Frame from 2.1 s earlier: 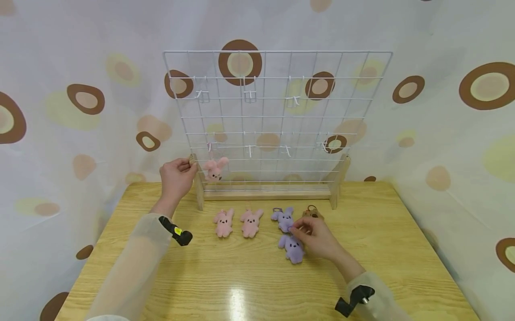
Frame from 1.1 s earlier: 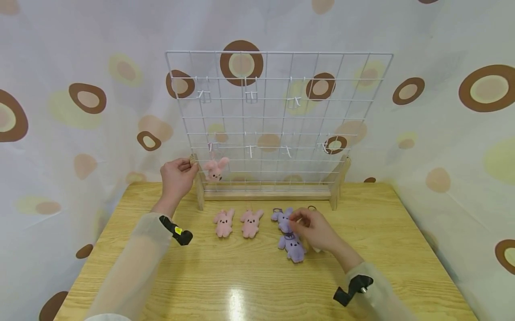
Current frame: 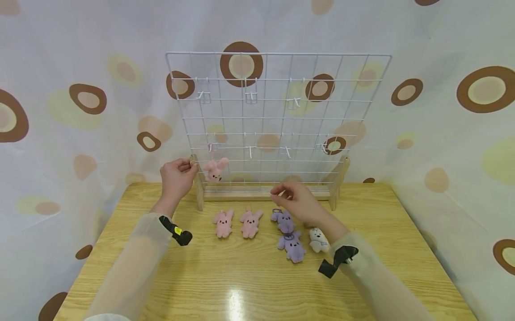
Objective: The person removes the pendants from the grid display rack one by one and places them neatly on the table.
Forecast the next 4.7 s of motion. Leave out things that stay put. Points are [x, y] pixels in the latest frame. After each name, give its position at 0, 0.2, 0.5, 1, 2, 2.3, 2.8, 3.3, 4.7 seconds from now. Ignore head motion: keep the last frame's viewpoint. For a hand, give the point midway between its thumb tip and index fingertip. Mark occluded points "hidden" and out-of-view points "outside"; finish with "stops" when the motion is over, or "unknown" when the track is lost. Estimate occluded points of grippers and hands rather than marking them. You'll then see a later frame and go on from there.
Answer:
pink plush bunny pendant: [216, 172] [216, 172] [216, 172] [216, 172] [216, 172] [216, 172] [216, 172] [212, 175] [218, 189]
right hand: [276, 195] [270, 191] [263, 187] [249, 177] [227, 167] [221, 163] [219, 157] [218, 153] [220, 163]

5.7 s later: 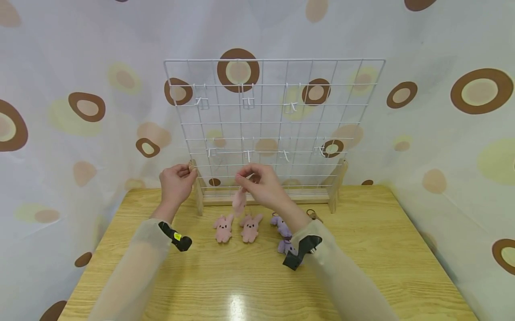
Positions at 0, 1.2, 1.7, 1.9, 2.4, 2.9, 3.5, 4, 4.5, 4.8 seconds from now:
pink plush bunny pendant: [239, 202] [256, 221] [257, 230] [257, 236] [257, 246] [261, 257] [253, 257] [256, 257] [263, 261] [262, 258]
right hand: [243, 178] [261, 198] [262, 208] [261, 213] [263, 225] [265, 236] [253, 238] [256, 235] [270, 237] [268, 240]

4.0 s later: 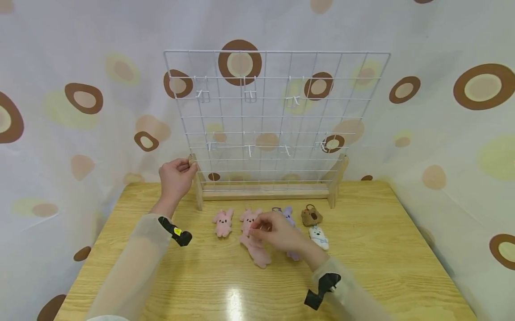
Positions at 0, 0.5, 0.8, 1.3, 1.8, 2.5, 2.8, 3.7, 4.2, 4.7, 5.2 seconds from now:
pink plush bunny pendant: [257, 252] [265, 256] [263, 253] [259, 264] [261, 261] [257, 259] [255, 258] [252, 262] [237, 252] [243, 250] [247, 245]
right hand: [257, 230] [271, 233] [269, 236] [261, 242] [265, 239] [256, 237] [260, 234] [258, 234] [255, 230] [255, 227] [260, 221]

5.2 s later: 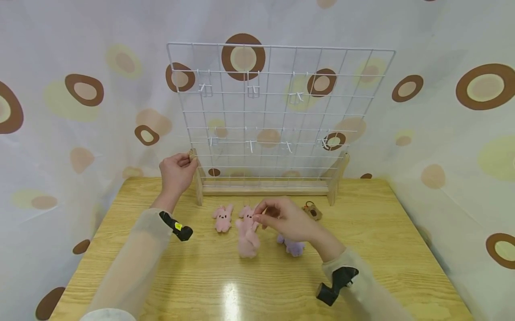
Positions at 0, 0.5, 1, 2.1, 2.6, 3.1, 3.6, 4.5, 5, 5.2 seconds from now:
pink plush bunny pendant: [248, 241] [250, 236] [253, 236] [260, 244] [261, 254] [261, 257] [259, 250] [256, 250] [261, 250] [260, 244]
right hand: [261, 217] [263, 216] [263, 219] [268, 227] [265, 234] [265, 234] [258, 229] [259, 226] [263, 225] [265, 224]

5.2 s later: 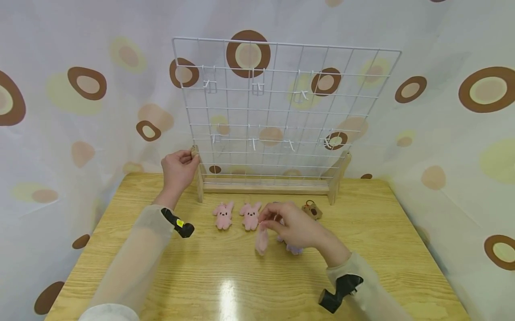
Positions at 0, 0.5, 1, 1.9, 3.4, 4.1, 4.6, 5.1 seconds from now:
pink plush bunny pendant: [262, 242] [265, 244] [271, 246] [267, 247] [262, 248] [260, 249] [262, 240] [260, 233]
right hand: [267, 222] [273, 219] [275, 220] [265, 223] [265, 212] [261, 213] [265, 213] [269, 213]

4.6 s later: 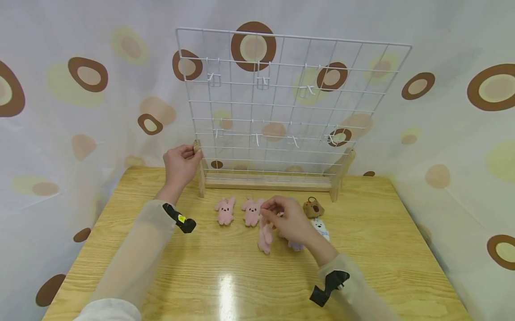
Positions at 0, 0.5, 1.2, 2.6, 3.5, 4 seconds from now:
pink plush bunny pendant: [265, 236] [263, 230] [267, 245] [256, 250] stops
right hand: [268, 210] [272, 210] [278, 223] [260, 219] [260, 213] [258, 212]

